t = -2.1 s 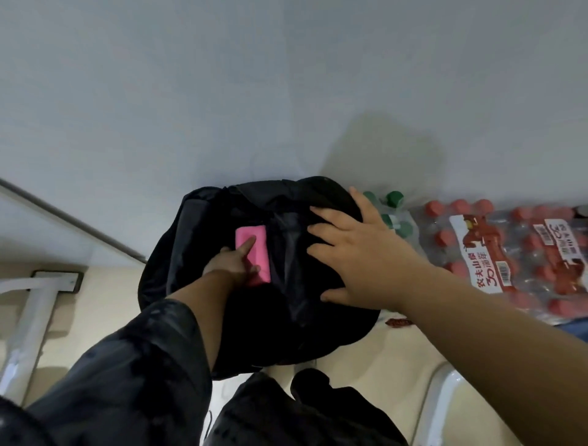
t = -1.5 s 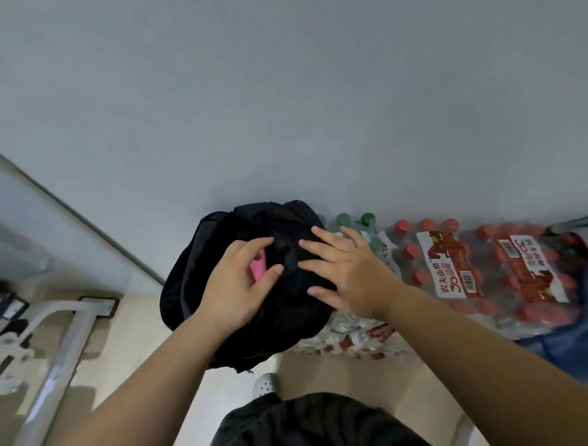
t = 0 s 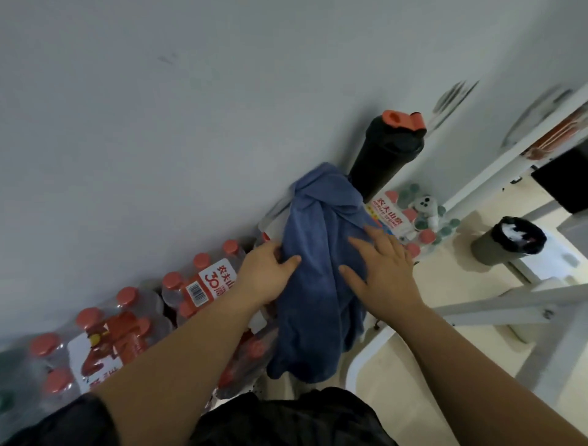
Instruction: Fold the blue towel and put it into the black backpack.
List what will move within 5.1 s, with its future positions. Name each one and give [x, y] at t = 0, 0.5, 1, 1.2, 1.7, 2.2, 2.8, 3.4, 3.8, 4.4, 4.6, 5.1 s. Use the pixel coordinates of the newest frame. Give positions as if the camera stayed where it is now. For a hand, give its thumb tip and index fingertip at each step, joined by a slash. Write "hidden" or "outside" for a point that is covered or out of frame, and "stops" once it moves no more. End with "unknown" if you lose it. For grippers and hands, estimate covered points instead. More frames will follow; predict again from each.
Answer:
blue towel: [317, 280] [302, 281] [295, 308] [281, 318] [190, 404] outside [176, 395] [185, 329] [178, 337] [193, 328] [183, 335] [187, 335]
left hand: [299, 256]/[292, 258] [290, 257]/[294, 254] [260, 297]/[274, 279] [256, 324]/[251, 342] outside outside outside outside [148, 374]/[104, 341] [127, 351]/[93, 318] outside outside
right hand: [343, 266]/[351, 243] [326, 216]/[316, 185] [309, 271]/[288, 276] [302, 293]/[307, 294] outside outside [254, 438]/[264, 427] [232, 254]/[242, 251] [180, 349]/[198, 288] [196, 312]/[214, 258] [125, 382]/[126, 314] [109, 422]/[100, 362]

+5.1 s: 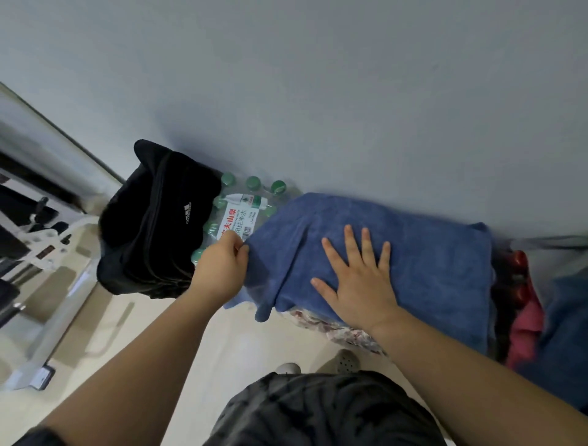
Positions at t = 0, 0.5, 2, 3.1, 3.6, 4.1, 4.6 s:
blue towel: [354, 271] [354, 263] [326, 258] [323, 262] [249, 257] [303, 260] [374, 266]
left hand: [243, 245]/[239, 252] [248, 238]/[242, 236] [221, 239]/[223, 238] [228, 259]/[220, 260] [160, 238]/[152, 232] [241, 263]/[240, 249] [392, 304]/[393, 284]
right hand: [315, 277]/[328, 238] [317, 279]/[327, 238] [281, 247]/[280, 245] [286, 227]/[287, 237] [229, 159]/[228, 165] [297, 166]/[289, 167] [435, 229]/[428, 209]

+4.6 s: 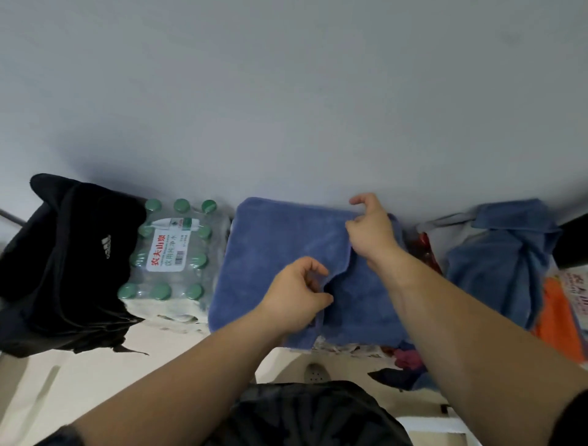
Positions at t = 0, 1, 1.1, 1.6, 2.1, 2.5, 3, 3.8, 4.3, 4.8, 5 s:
blue towel: [308, 267] [315, 268] [312, 267] [291, 274] [205, 274] [210, 270] [226, 265] [230, 258] [247, 267] [255, 266] [252, 271]
left hand: [327, 297]/[325, 279] [226, 308]/[219, 316] [227, 309]/[219, 319] [204, 321]/[208, 318] [112, 327]/[99, 324] [199, 310]/[176, 315] [250, 308]/[230, 318] [238, 299]/[225, 307] [296, 312]/[280, 316] [285, 289]/[276, 302] [221, 250]/[213, 233]
right hand: [355, 224]/[346, 207] [227, 251]/[226, 224] [219, 245]/[222, 221] [191, 241]/[225, 210] [115, 257]/[138, 227] [240, 255]/[261, 231] [245, 243]/[256, 220] [261, 215]/[260, 191] [300, 245]/[296, 225] [288, 254]/[294, 227] [254, 266]/[260, 229]

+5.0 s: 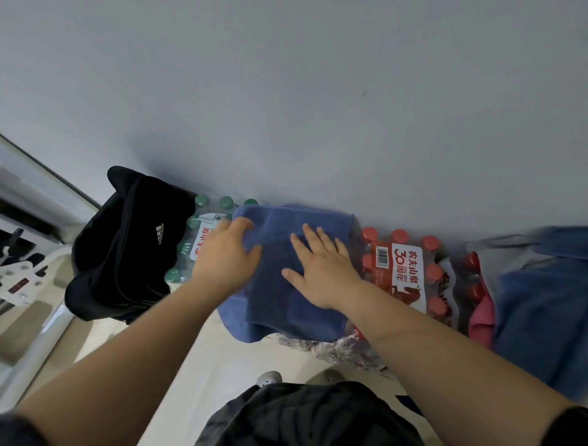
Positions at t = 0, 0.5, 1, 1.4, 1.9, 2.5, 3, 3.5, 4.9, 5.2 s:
blue towel: [283, 271] [273, 273] [261, 292] [268, 291] [263, 292] [234, 320] [301, 387] [314, 438] [231, 361] [223, 298]
left hand: [256, 247]/[250, 230] [235, 235]/[246, 224] [208, 284]/[219, 279] [205, 264]/[205, 269] [207, 254]/[201, 253] [168, 285]/[157, 282] [186, 326]/[178, 325] [317, 418]/[328, 394] [154, 307]/[150, 311] [150, 234]/[159, 233]
right hand: [285, 266]/[295, 231] [277, 274]/[297, 239] [300, 275]/[308, 249] [322, 256]/[330, 249] [338, 267]/[333, 261] [346, 306]/[335, 302] [355, 349]/[351, 350] [354, 392]/[347, 398] [338, 351]/[339, 355] [318, 267]/[322, 271]

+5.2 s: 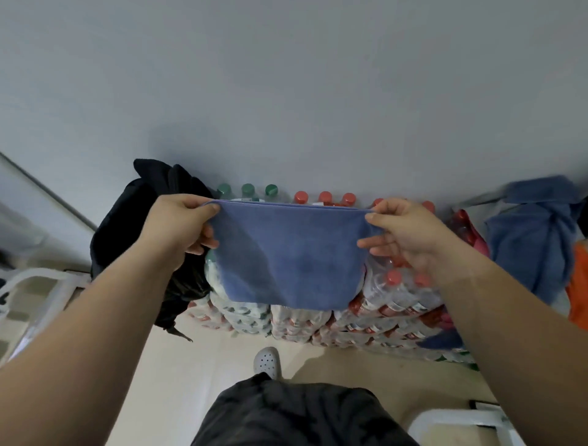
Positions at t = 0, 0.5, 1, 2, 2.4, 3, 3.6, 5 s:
blue towel: [289, 253] [292, 229] [290, 212] [292, 229] [288, 230] [290, 233] [292, 235] [332, 228]
left hand: [215, 204]/[222, 203] [240, 174]/[244, 176] [235, 183]/[240, 180] [221, 251]/[220, 253] [255, 217]/[247, 216] [268, 231]/[259, 204] [257, 235]/[248, 210] [346, 226]/[353, 204]
right hand: [366, 217]/[374, 217] [353, 185]/[354, 183] [353, 190]/[353, 186] [352, 258]/[352, 254] [309, 221]/[315, 210] [302, 239]/[318, 209] [275, 237]/[288, 207] [356, 237]/[355, 210]

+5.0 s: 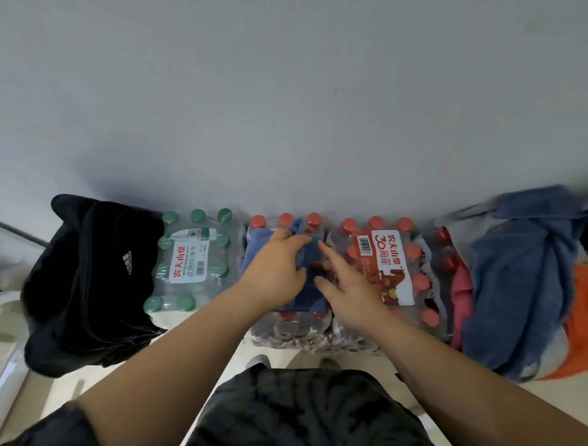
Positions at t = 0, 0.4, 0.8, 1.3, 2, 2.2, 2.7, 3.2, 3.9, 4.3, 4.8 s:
blue towel: [287, 269] [293, 269] [294, 268] [291, 271] [286, 273] [288, 274] [287, 268] [285, 257] [292, 262] [293, 267] [237, 272]
left hand: [302, 267]/[312, 236] [296, 258]/[298, 233] [320, 273]/[303, 228] [285, 280]/[250, 237] [261, 246]/[260, 212] [282, 267]/[275, 225] [275, 257]/[265, 242] [271, 281]/[265, 237] [287, 250]/[281, 222] [290, 266]/[287, 229] [237, 271]/[243, 221]
right hand: [316, 278]/[314, 243] [319, 277]/[313, 252] [312, 269]/[312, 233] [303, 269]/[289, 242] [307, 283]/[301, 258] [301, 258]/[302, 214] [303, 265]/[310, 244] [301, 284]/[299, 237] [299, 254]/[301, 228] [300, 265]/[296, 234] [244, 243]/[232, 194]

